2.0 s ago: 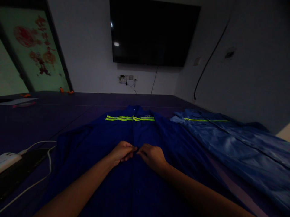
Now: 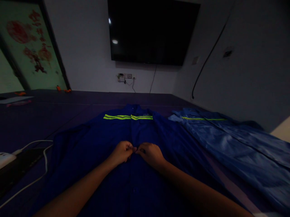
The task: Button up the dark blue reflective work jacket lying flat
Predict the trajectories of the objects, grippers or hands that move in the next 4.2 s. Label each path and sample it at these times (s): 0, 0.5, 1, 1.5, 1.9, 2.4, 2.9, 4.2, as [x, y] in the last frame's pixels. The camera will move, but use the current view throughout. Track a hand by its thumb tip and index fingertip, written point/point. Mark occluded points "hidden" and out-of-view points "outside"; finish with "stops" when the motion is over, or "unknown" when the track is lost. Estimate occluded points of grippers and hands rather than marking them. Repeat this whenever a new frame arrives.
left hand: [139, 148]/[134, 153] [141, 181]/[132, 180] [141, 169]/[131, 173] [141, 176]/[128, 178] [141, 175]/[130, 178] [142, 175]/[132, 177] [143, 169]/[134, 173] [134, 145]/[131, 136]
right hand: [138, 152]/[139, 153] [136, 172]/[144, 173] [136, 195]/[146, 184] [138, 187]/[140, 183] [140, 187]/[145, 187] [138, 183]/[139, 185] [136, 182]/[142, 174] [172, 184]/[165, 177]

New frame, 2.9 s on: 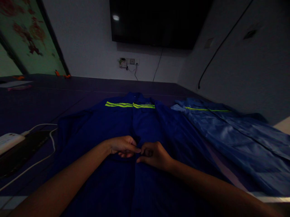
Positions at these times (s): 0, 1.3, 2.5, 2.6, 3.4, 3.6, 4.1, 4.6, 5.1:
dark blue reflective work jacket: [135, 131] [136, 132] [137, 124] stops
left hand: [143, 153]/[135, 155] [135, 132]/[133, 123] [130, 110]/[131, 112] [131, 110]/[131, 111] [134, 111]/[136, 112] [132, 110]/[136, 107] [132, 110]/[135, 110] [132, 108]/[134, 108] [132, 108]/[135, 107]
right hand: [137, 163]/[142, 157] [170, 166]/[163, 160] [135, 109]/[135, 110] [135, 108]/[135, 109] [139, 107]/[137, 108] [139, 108]/[137, 108] stops

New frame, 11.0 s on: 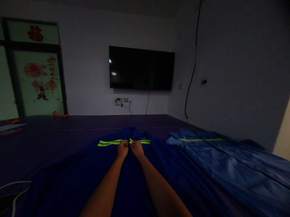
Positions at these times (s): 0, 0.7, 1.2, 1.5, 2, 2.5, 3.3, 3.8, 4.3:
left hand: [126, 148]/[128, 142] [127, 148]/[131, 145] [127, 148]/[131, 146] [127, 148]/[130, 148] [128, 156]/[129, 150] [129, 163]/[130, 160] [127, 161]/[129, 161] stops
right hand: [131, 146]/[131, 146] [133, 147]/[131, 147] [132, 145]/[131, 148] [132, 148]/[130, 148] [137, 158]/[132, 157] [133, 157]/[133, 160] [131, 161]/[131, 158] [134, 159]/[132, 157] [132, 157]/[131, 161]

